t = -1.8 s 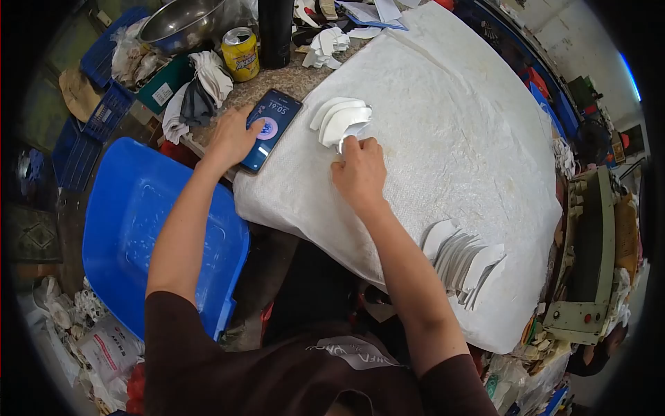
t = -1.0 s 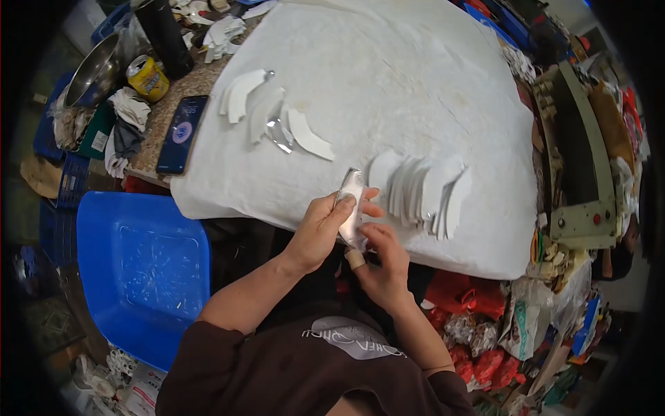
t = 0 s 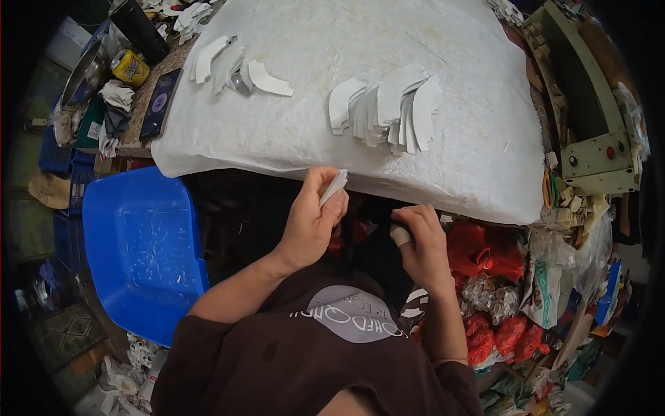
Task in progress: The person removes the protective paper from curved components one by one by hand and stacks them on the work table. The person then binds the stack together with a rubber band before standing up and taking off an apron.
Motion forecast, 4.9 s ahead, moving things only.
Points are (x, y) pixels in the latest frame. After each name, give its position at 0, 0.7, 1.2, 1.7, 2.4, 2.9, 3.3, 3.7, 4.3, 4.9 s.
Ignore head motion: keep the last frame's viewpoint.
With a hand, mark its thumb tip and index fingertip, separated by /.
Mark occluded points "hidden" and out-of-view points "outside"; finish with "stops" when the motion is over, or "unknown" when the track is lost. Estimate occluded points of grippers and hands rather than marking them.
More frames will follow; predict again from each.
curved white and silver piece: (334, 187) (367, 201) (364, 205) (350, 199) (360, 205) (360, 216) (359, 212) (345, 205) (298, 170) (346, 100)
curved white and silver piece: (267, 81) (267, 81) (267, 81) (267, 81) (267, 81) (267, 81) (267, 81) (267, 81) (267, 81) (265, 60)
left hand: (344, 197)/(344, 185) (355, 214)/(368, 175) (365, 213)/(375, 186) (345, 212)/(361, 184) (346, 226)/(360, 184) (351, 227)/(365, 189) (352, 216)/(367, 195) (337, 195)/(353, 180) (269, 154)/(273, 146) (298, 56)/(302, 46)
right hand: (399, 230)/(399, 214) (366, 216)/(366, 216) (366, 222)/(367, 212) (364, 223)/(364, 212) (359, 222)/(359, 220) (359, 220)/(359, 220) (358, 230)/(362, 223) (352, 230)/(359, 221) (384, 209)/(391, 212) (394, 219)/(394, 207)

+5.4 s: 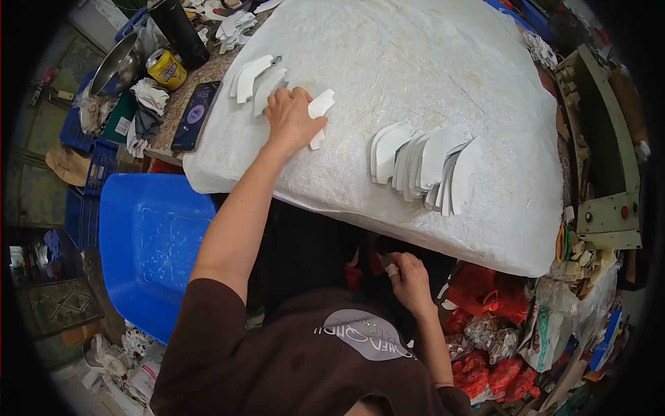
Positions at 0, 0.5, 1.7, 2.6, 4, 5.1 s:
curved white and silver piece: (319, 112) (380, 227) (379, 258) (372, 270) (371, 165) (390, 148)
curved white and silver piece: hidden (287, 112) (287, 112) (287, 112) (287, 112) (292, 96)
left hand: (316, 117)/(299, 99) (369, 240)/(384, 219) (375, 239)/(387, 236) (375, 265)/(393, 242) (380, 133)/(385, 118) (284, 110)/(284, 92)
right hand: (392, 268)/(393, 256) (395, 258)/(398, 243) (383, 279)/(390, 271) (380, 280)/(384, 272) (405, 264)/(414, 247) (395, 270)/(394, 259)

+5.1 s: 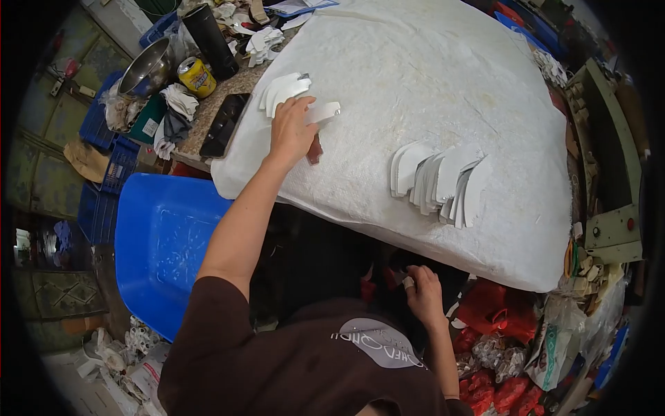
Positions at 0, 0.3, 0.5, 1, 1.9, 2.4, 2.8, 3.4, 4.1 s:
curved white and silver piece: (320, 112) (381, 182) (412, 240) (421, 257) (412, 262) (404, 258) (415, 256) (379, 244) (412, 164)
left hand: (312, 125)/(312, 108) (370, 193)/(375, 175) (399, 252)/(415, 228) (398, 267)/(423, 242) (404, 272)/(417, 252) (398, 254)/(408, 249) (403, 264)/(416, 245) (371, 215)/(386, 210) (403, 130)/(411, 115)
right hand: (409, 281)/(409, 270) (416, 274)/(419, 260) (413, 264)/(414, 252) (417, 269)/(414, 269) (411, 277)/(412, 270) (403, 285)/(408, 274) (410, 271)/(410, 265) (376, 290)/(385, 284) (419, 284)/(421, 262)

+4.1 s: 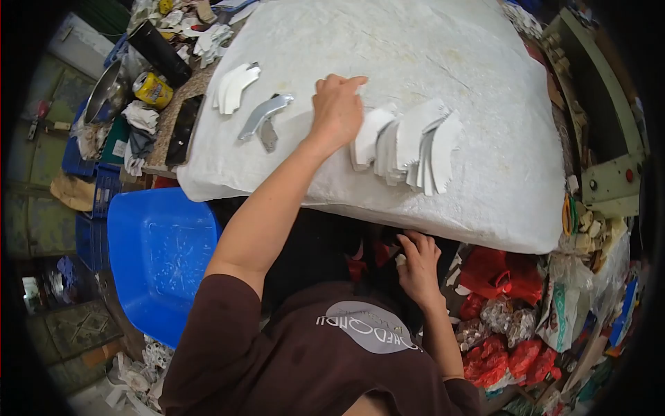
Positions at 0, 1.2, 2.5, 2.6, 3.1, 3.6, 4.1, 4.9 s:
curved white and silver piece: (263, 112) (355, 233) (369, 245) (365, 247) (317, 199) (376, 126) stops
curved white and silver piece: (268, 134) (268, 134) (268, 134) (268, 134) (268, 134) (268, 134) (268, 134) (269, 158)
left hand: (355, 99)/(362, 82) (362, 231)/(376, 216) (368, 238)/(388, 232) (360, 225)/(382, 226) (299, 167)/(322, 178) (371, 94)/(368, 86) (300, 162)/(306, 150) (277, 182)/(283, 156)
right hand: (403, 260)/(401, 236) (370, 258)/(375, 250) (375, 261)/(377, 252) (373, 265)/(376, 256) (389, 287)/(388, 272) (402, 258)/(404, 234) (379, 255)/(372, 239) (374, 259)/(373, 238)

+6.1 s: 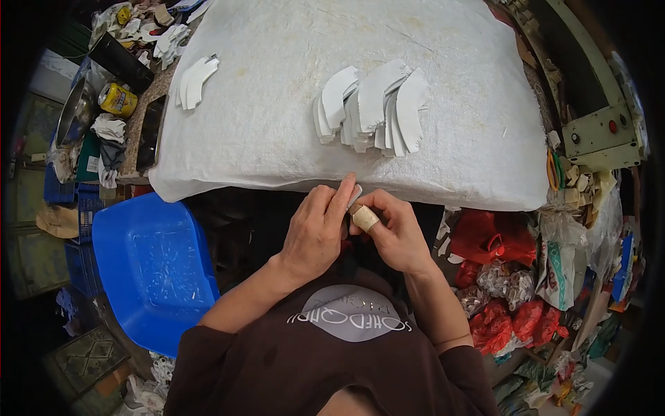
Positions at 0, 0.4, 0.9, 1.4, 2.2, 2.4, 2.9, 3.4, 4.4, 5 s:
curved white and silver piece: (354, 194) (355, 197) (348, 213) (341, 207) (335, 210) (319, 194) (336, 98) stops
curved white and silver piece: (198, 81) (198, 81) (198, 81) (198, 81) (198, 81) (198, 81) (198, 81) (205, 70) (331, 182) (350, 202)
small pile of curved white pieces: (187, 80) (187, 80) (187, 80) (187, 80) (187, 80) (187, 80) (187, 80) (197, 70) (248, 118) (248, 118)
left hand: (341, 213)/(351, 176) (341, 216)/(354, 178) (345, 210)/(358, 194) (335, 196)/(351, 174) (323, 194)/(325, 194) (296, 166)/(310, 163) (340, 62)/(350, 54) (205, 85)/(189, 70) (346, 205)/(329, 171) (349, 220)/(353, 186)
right hand: (356, 211)/(352, 213) (357, 214)/(354, 213) (353, 224)/(354, 214) (360, 225)/(358, 212) (343, 237)/(351, 226) (350, 252)/(353, 245) (380, 247)/(372, 220) (382, 241)/(377, 219) (357, 217)/(358, 199) (359, 223)/(357, 211)

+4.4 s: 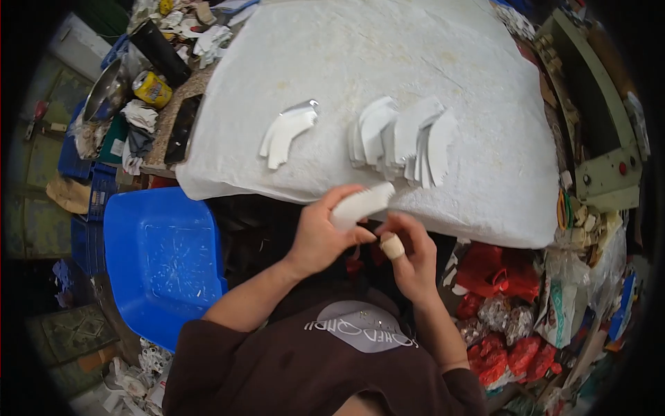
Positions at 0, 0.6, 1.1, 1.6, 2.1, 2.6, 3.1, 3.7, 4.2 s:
curved white and silver piece: (362, 205) (378, 226) (387, 233) (381, 230) (387, 234) (387, 236) (386, 241) (382, 232) (387, 230)
left hand: (374, 229)/(361, 195) (373, 242)/(381, 211) (375, 251)/(388, 214) (377, 244)/(387, 211) (372, 251)/(388, 212) (370, 257)/(388, 215) (380, 255)/(393, 219) (379, 237)/(388, 225) (378, 238)/(391, 215)
right hand: (381, 240)/(385, 224) (382, 246)/(382, 235) (387, 247)/(384, 245) (388, 245)/(387, 239) (388, 247)/(387, 248) (388, 249)/(385, 250) (391, 252)/(390, 248) (381, 255)/(387, 246) (387, 247)/(386, 241)

